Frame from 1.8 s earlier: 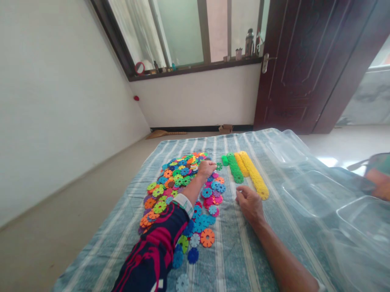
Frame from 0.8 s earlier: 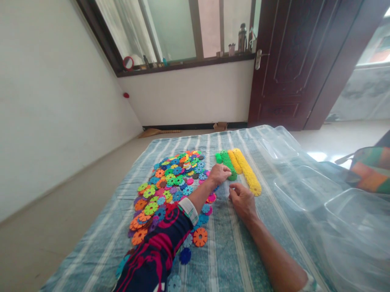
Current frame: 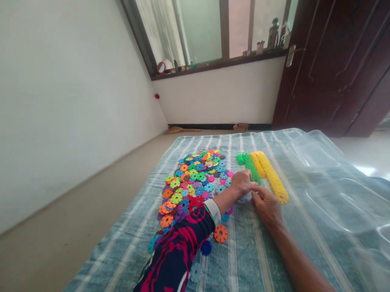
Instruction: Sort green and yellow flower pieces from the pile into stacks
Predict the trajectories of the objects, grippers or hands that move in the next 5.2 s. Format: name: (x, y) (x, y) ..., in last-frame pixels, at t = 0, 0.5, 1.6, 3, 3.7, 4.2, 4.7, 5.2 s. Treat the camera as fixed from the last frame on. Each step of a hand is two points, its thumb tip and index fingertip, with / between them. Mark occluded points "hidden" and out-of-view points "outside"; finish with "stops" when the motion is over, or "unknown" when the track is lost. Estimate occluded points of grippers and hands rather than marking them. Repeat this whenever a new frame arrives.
left hand: (256, 185)/(251, 180) (208, 175)/(209, 175) (195, 169)/(196, 173) (256, 184)/(250, 178) (256, 183)/(251, 179) (257, 184)/(251, 177) (239, 176)/(238, 176) (201, 177)/(200, 178)

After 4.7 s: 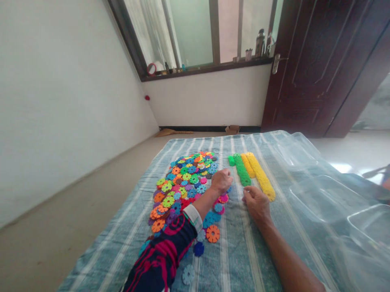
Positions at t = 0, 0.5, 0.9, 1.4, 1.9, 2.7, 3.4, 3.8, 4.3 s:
green flower piece: (194, 179) (194, 179) (195, 179) (204, 175) (247, 182) hidden hidden (249, 178) (248, 178)
left hand: (230, 178)/(230, 177) (193, 180)/(192, 181) (195, 182)/(193, 182) (203, 175)/(202, 175) (243, 181)/(245, 181) (251, 184)/(252, 181) (250, 182)/(250, 177) (249, 182)/(249, 176) (251, 182)/(248, 174)
right hand: (245, 191)/(242, 190) (244, 191)/(242, 191) (245, 190)/(242, 190) (248, 188)/(246, 187) (251, 185)/(249, 185) (251, 186)/(247, 187) (250, 185)/(247, 185) stops

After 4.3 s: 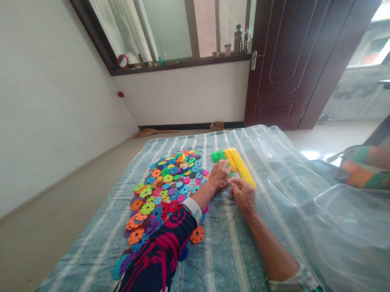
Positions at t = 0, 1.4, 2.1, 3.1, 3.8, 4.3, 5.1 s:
left hand: (234, 178)/(231, 170) (225, 178)/(224, 176) (199, 182)/(198, 181) (171, 190)/(172, 190) (180, 201)/(179, 197) (181, 201)/(181, 202) (184, 202)/(183, 203)
right hand: (232, 182)/(228, 181) (232, 182)/(229, 182) (230, 181)/(226, 181) (229, 189)/(228, 188) (231, 194)/(231, 190) stops

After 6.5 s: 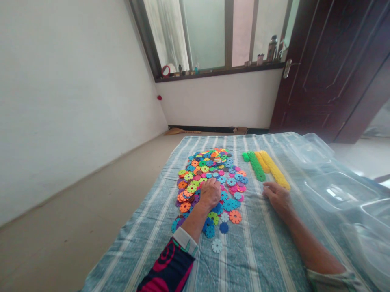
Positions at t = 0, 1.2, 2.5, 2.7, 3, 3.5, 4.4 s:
left hand: (220, 186)/(220, 188) (220, 186)/(220, 189) (190, 191)/(189, 190) (190, 191)/(190, 190) (192, 183)/(192, 186) (195, 178)/(196, 181) (200, 165)/(201, 164)

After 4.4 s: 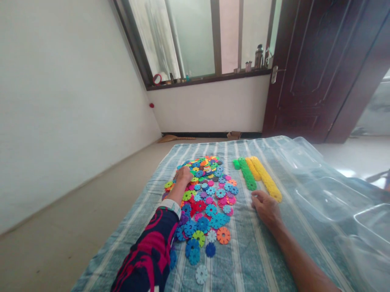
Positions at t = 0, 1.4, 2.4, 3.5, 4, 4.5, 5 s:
left hand: (189, 176)/(190, 175) (246, 182)/(249, 181) (246, 187)/(247, 187) (218, 173)/(218, 170) (209, 184)/(208, 181) (206, 180)/(208, 180) (209, 173)/(211, 174)
right hand: (253, 197)/(250, 196) (261, 187)/(258, 188) (251, 195)/(250, 197) (252, 196)/(251, 199) (253, 196)/(252, 199) (254, 195)/(251, 199) (255, 193)/(251, 197)

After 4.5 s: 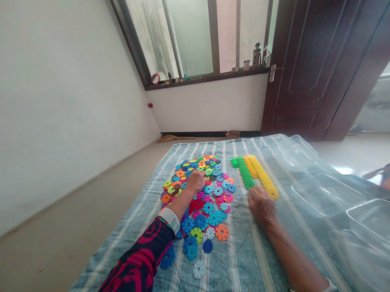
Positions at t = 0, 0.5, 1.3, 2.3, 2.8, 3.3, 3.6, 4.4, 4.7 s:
green flower piece: (206, 174) (209, 172) (252, 185) (251, 186) (251, 186) (251, 186) (251, 186) hidden hidden
green flower piece: hidden hidden hidden hidden hidden (207, 168) (238, 187) (251, 187) (250, 187)
left hand: (204, 179)/(206, 179) (207, 171)/(209, 173) (248, 186)/(250, 187) (240, 184)/(240, 186) (199, 171)/(201, 171) (205, 169)/(207, 173) (234, 185)/(236, 189) (247, 184)/(249, 187) (245, 187)/(246, 187)

